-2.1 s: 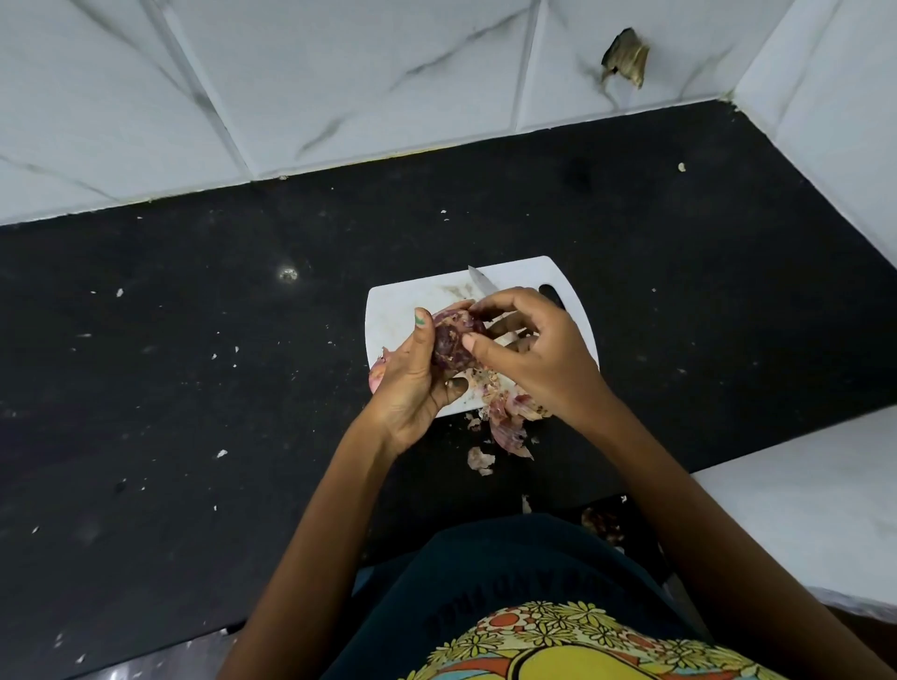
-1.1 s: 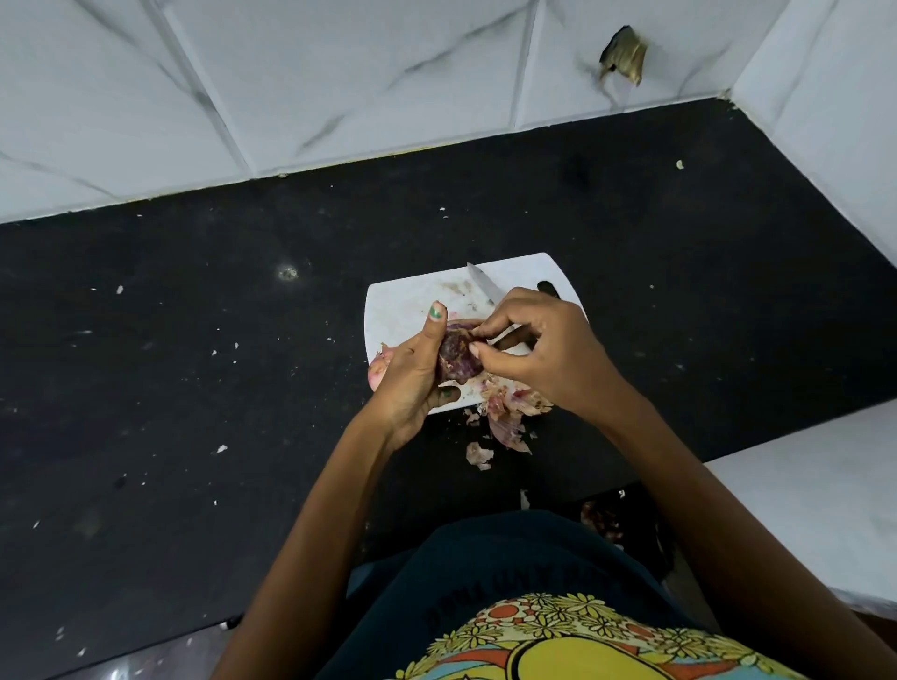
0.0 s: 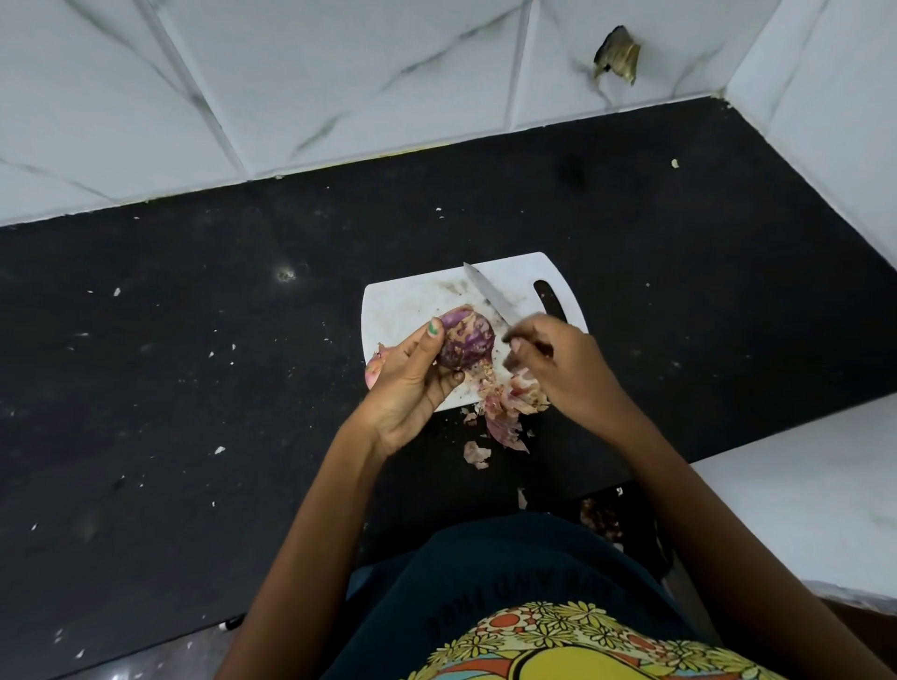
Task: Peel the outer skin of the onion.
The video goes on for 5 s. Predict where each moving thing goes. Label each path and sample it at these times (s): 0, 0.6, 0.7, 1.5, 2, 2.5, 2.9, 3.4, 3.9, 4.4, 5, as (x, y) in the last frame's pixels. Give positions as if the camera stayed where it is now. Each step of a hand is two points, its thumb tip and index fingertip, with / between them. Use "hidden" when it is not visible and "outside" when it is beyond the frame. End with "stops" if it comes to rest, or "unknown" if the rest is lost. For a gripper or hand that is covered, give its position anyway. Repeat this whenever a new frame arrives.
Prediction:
purple onion: (465, 339) (460, 340) (462, 342) (462, 349) (454, 345) (455, 342) (444, 341) (450, 340) (448, 343) (445, 344) (449, 334)
left hand: (452, 323)/(477, 321) (461, 325)/(471, 311) (466, 327)/(474, 308) (448, 315)/(482, 337) (436, 309)/(472, 325) (432, 303)/(476, 320) (429, 299)/(464, 322) (425, 295)/(471, 315) (419, 301)/(463, 316) (428, 296)/(466, 319) (438, 297)/(462, 316)
right hand: (515, 342)/(504, 343) (467, 348)/(478, 325) (471, 351)/(481, 330) (481, 333)/(477, 338) (458, 341)/(459, 330) (505, 320)/(499, 335) (458, 341)/(454, 322) (481, 317)/(477, 316) (474, 330)/(468, 315) (459, 341)/(460, 337) (463, 324)/(462, 321)

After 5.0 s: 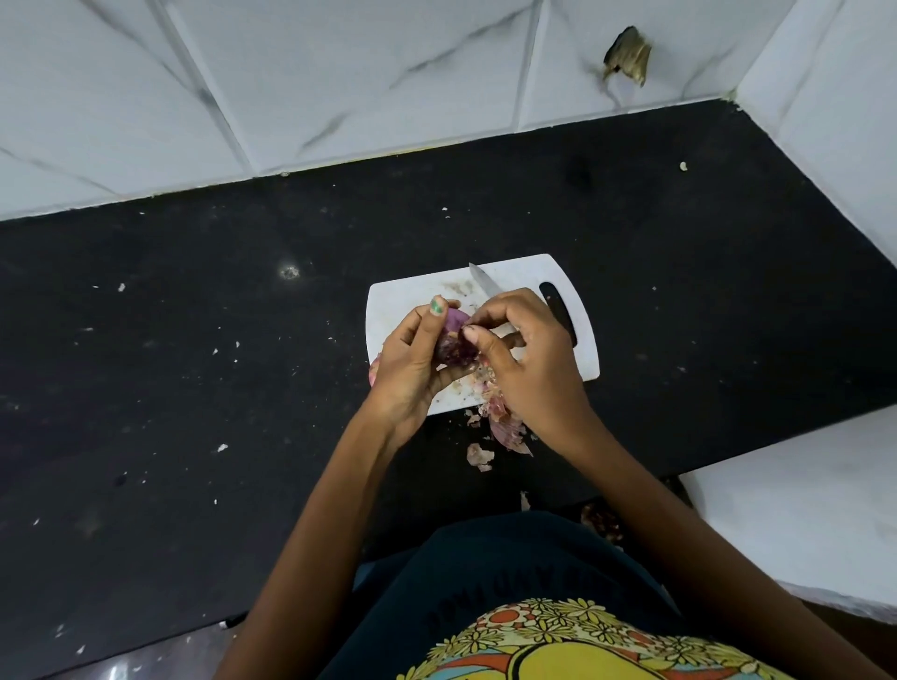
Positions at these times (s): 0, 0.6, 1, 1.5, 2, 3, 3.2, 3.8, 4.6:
purple onion: (455, 336) (450, 334) (453, 339) (456, 348) (453, 352) (448, 353) (447, 352) (440, 347) (443, 344)
left hand: (445, 299)/(468, 318) (436, 306)/(458, 302) (439, 309)/(459, 310) (451, 314)/(468, 313) (449, 317)/(467, 318) (446, 313)/(464, 317) (443, 312)/(467, 323) (431, 300)/(453, 315) (437, 300)/(459, 316)
right hand: (470, 326)/(469, 323) (528, 304)/(523, 304) (504, 321)/(491, 317) (472, 344)/(468, 328) (466, 357)/(471, 341) (462, 355)/(464, 334) (470, 351)/(467, 339) (475, 343)/(468, 320) (448, 350)/(462, 336)

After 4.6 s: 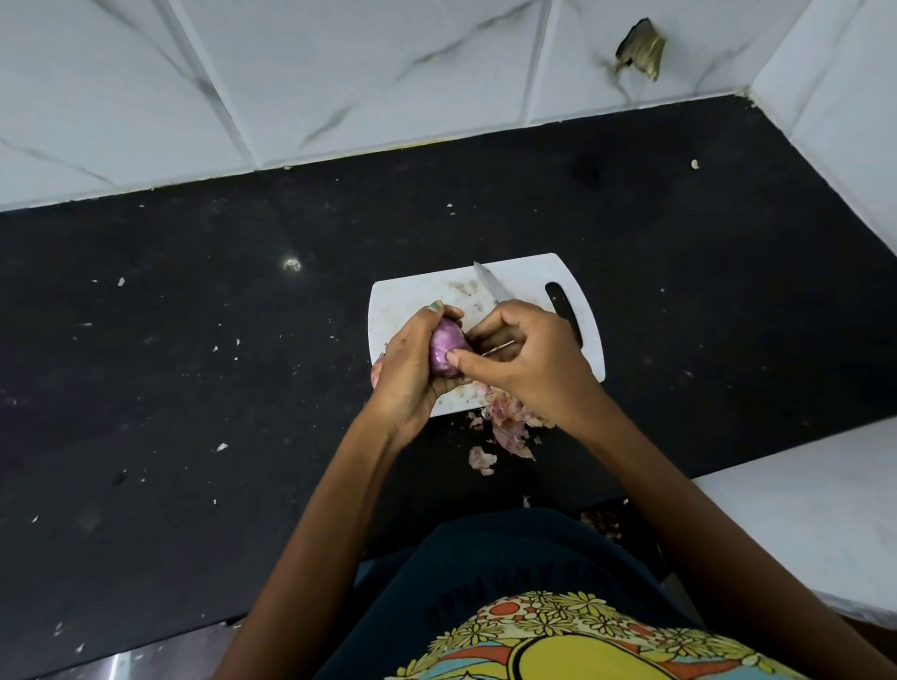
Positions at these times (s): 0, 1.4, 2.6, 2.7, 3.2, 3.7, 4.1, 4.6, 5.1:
left hand: (441, 303)/(463, 320) (435, 303)/(457, 317) (434, 309)/(471, 332) (431, 309)/(465, 332) (436, 311)/(469, 338) (425, 309)/(470, 340) (431, 307)/(469, 332) (436, 306)/(471, 332) (429, 309)/(473, 325)
right hand: (452, 355)/(466, 341) (464, 326)/(467, 327) (451, 360)/(450, 344) (452, 358)/(449, 340) (466, 362)/(467, 351) (468, 359)/(469, 347) (505, 315)/(511, 357) (454, 370)/(455, 338) (479, 341)/(473, 327)

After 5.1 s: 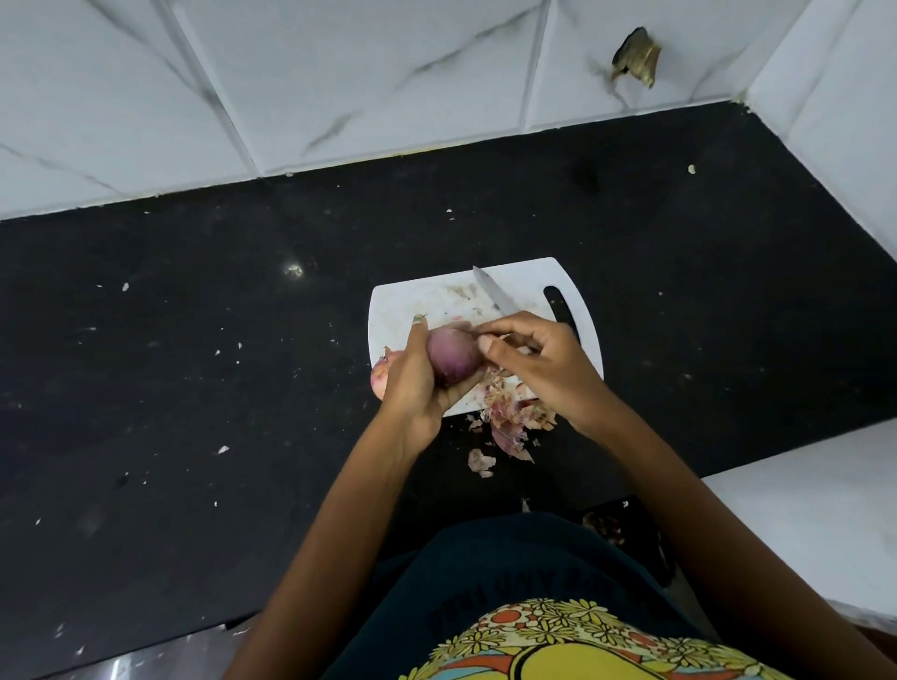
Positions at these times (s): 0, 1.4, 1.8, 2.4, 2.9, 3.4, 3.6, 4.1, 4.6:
purple onion: (454, 352) (454, 324) (461, 331) (460, 324) (475, 337) (479, 329) (480, 327) (484, 328) (479, 334)
left hand: (428, 312)/(471, 327) (492, 322)/(474, 298) (443, 309)/(467, 306) (496, 326)/(478, 292) (454, 318)/(482, 299) (472, 309)/(485, 281) (491, 319)/(493, 283) (481, 311)/(494, 309) (445, 302)/(496, 316)
right hand: (477, 343)/(471, 329) (474, 344)/(472, 297) (460, 361)/(462, 311) (477, 351)/(476, 302) (473, 362)/(481, 316) (488, 355)/(493, 309) (497, 352)/(502, 306) (483, 348)/(489, 304) (480, 347)/(492, 319)

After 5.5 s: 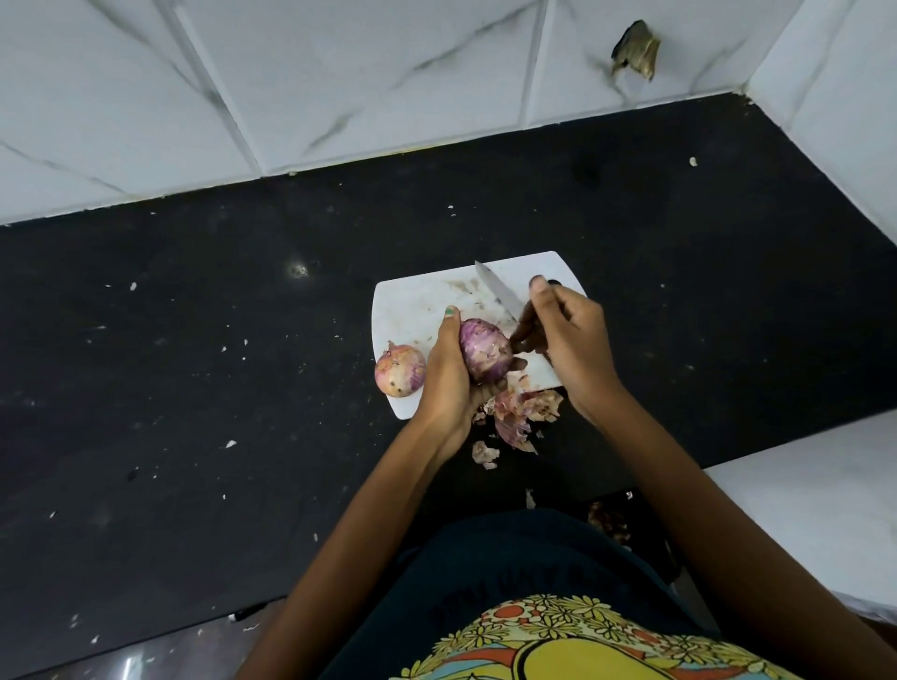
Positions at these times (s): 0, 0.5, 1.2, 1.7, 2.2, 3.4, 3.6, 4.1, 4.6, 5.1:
purple onion: (484, 349) (474, 346) (471, 345) (467, 340) (463, 342) (463, 335) (465, 340) (476, 332) (472, 341) (491, 324)
left hand: (459, 308)/(505, 335) (459, 302)/(485, 332) (450, 308)/(484, 325) (436, 302)/(479, 315) (435, 302)/(477, 317) (431, 301)/(479, 311) (431, 309)/(480, 310) (465, 310)/(495, 310) (446, 299)/(476, 311) (500, 316)/(496, 293)
right hand: (534, 279)/(521, 324) (471, 336)/(473, 327) (485, 319)/(487, 326) (479, 332)/(486, 330) (476, 349)/(483, 335) (519, 317)/(513, 317) (525, 353)/(500, 348) (469, 345)/(476, 302) (474, 359)/(472, 311) (503, 343)/(500, 302)

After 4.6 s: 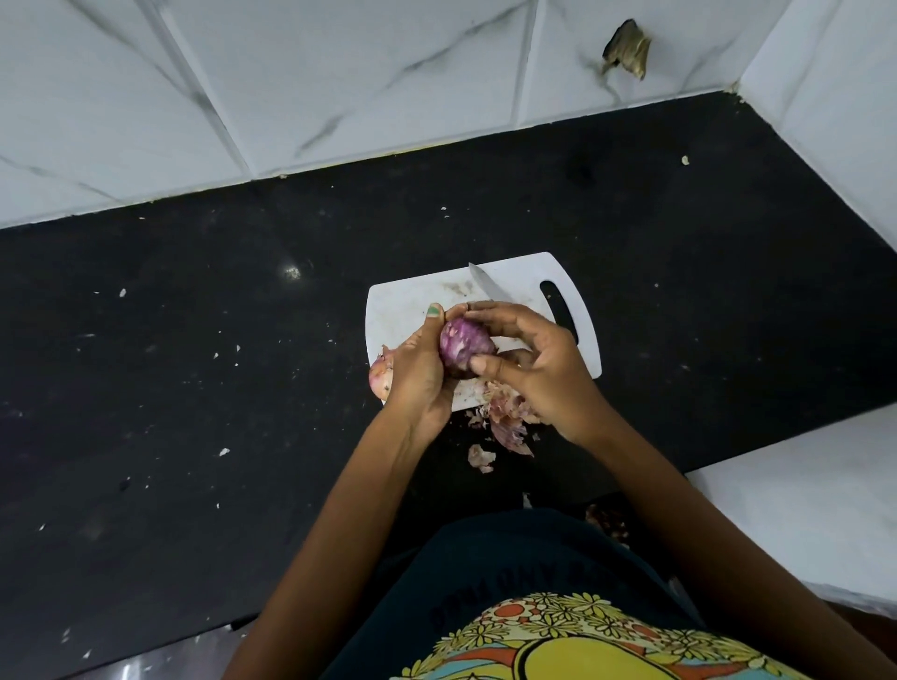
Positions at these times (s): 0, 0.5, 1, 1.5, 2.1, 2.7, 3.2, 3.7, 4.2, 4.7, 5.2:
purple onion: (467, 345) (485, 327) (474, 319) (469, 316) (464, 344) (462, 354) (464, 355) (472, 327) (470, 344) (464, 356) (468, 360)
left hand: (440, 302)/(470, 315) (494, 319)/(490, 297) (440, 319)/(466, 297) (427, 294)/(470, 298) (415, 286)/(479, 328) (427, 289)/(488, 340) (453, 313)/(478, 351) (465, 288)/(487, 321) (461, 288)/(494, 335) (464, 288)/(470, 356) (475, 299)/(480, 354)
right hand: (469, 363)/(466, 316) (497, 347)/(494, 305) (495, 318)/(489, 300) (487, 323)/(499, 337) (476, 340)/(471, 313) (480, 346)/(473, 323) (490, 333)/(484, 329) (477, 339)/(493, 328) (494, 327)/(492, 331) (477, 349)/(476, 339) (490, 329)/(485, 327)

